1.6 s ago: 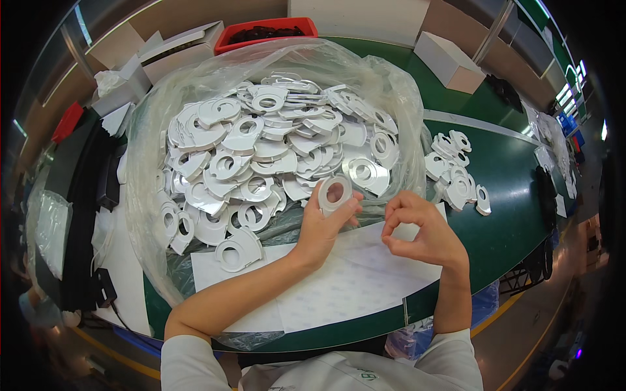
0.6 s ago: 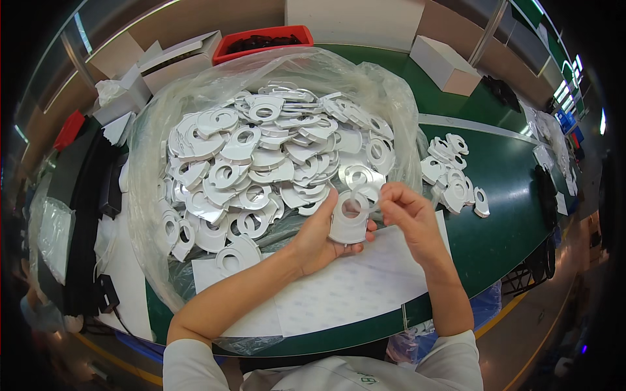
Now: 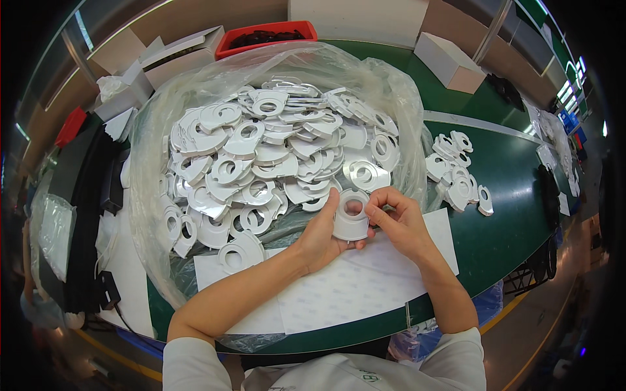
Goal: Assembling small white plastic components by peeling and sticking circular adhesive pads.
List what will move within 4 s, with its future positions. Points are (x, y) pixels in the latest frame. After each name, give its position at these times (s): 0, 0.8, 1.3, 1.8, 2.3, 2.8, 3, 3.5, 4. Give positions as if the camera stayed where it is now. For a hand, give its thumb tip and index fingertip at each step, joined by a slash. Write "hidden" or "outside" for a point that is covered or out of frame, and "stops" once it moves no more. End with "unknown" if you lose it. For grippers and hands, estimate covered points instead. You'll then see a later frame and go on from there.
white plastic plate with round hole: (351, 216) (351, 216) (350, 216) (355, 219) (362, 229) (360, 231) (361, 229) (460, 199) (460, 199)
clear adhesive ring: (354, 204) (353, 204) (350, 204) (355, 207) (366, 219) (365, 221) (365, 219) hidden hidden
left hand: (330, 187)/(362, 209) (328, 187)/(361, 211) (354, 211)/(361, 212) (360, 218)/(364, 211) (351, 202)/(372, 220) (338, 187)/(375, 214) (339, 185)/(376, 214) (309, 219)/(299, 191) (239, 267)/(226, 246)
right hand: (369, 210)/(368, 211) (367, 211)/(367, 212) (366, 211)/(368, 213) (380, 203)/(384, 191) (376, 211)/(377, 214) (370, 230)/(386, 219) (380, 219)/(384, 216) (479, 161)/(481, 156) (355, 279)/(349, 260)

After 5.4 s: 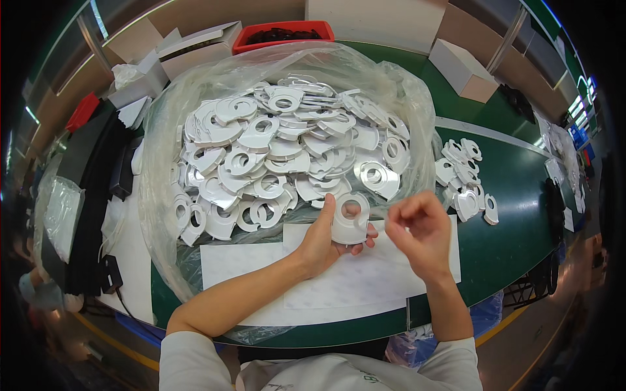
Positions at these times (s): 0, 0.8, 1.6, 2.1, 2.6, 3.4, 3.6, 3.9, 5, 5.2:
white plastic plate with round hole: (350, 219) (350, 220) (350, 220) (350, 220) (360, 230) (364, 228) (442, 172) (448, 164) stops
white plastic plate with round hole: hidden hidden hidden hidden hidden hidden hidden (316, 192) (352, 219) (351, 218)
clear adhesive ring: (373, 212) (353, 210) (350, 208) (350, 209) (361, 220) (366, 222) (448, 167) hidden hidden hidden
left hand: (325, 193)/(367, 212) (328, 193)/(366, 219) (356, 214)/(362, 219) (351, 216)/(358, 213) (366, 226)/(371, 216) (376, 251)/(373, 219) (357, 208)/(351, 195) (318, 203)/(319, 194) (329, 194)/(364, 207) (329, 193)/(364, 205)
right hand: (384, 235)/(402, 223) (369, 217)/(381, 206) (367, 218)/(378, 210) (369, 218)/(373, 210) (377, 213)/(376, 211) (379, 214)/(382, 213) (464, 169)/(461, 168) (406, 205)/(407, 195) (361, 308)/(355, 300) (392, 326)/(403, 319)

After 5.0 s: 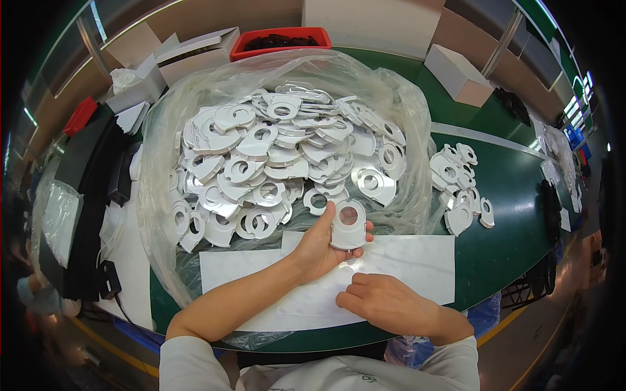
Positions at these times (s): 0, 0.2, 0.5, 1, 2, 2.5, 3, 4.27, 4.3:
white plastic plate with round hole: (349, 225) (348, 224) (349, 228) (348, 228) (348, 228) (348, 229) (350, 231) (405, 200) (422, 185)
clear adhesive ring: hidden (362, 334) (353, 219) (350, 218) (349, 217) (348, 217) (350, 221) hidden hidden
left hand: (327, 201)/(361, 213) (327, 200)/(361, 211) (328, 202)/(363, 220) (328, 203)/(361, 222) (328, 202)/(360, 222) (347, 213)/(361, 226) (357, 226)/(364, 223) (355, 204)/(369, 202) (363, 206)/(367, 194)
right hand: (360, 312)/(353, 305) (390, 328)/(401, 321) (371, 224)/(381, 216) (367, 222)/(379, 215) (366, 222)/(380, 217) (363, 226)/(375, 225) (374, 218)/(377, 208) (426, 190)/(425, 188) (445, 179)/(443, 177)

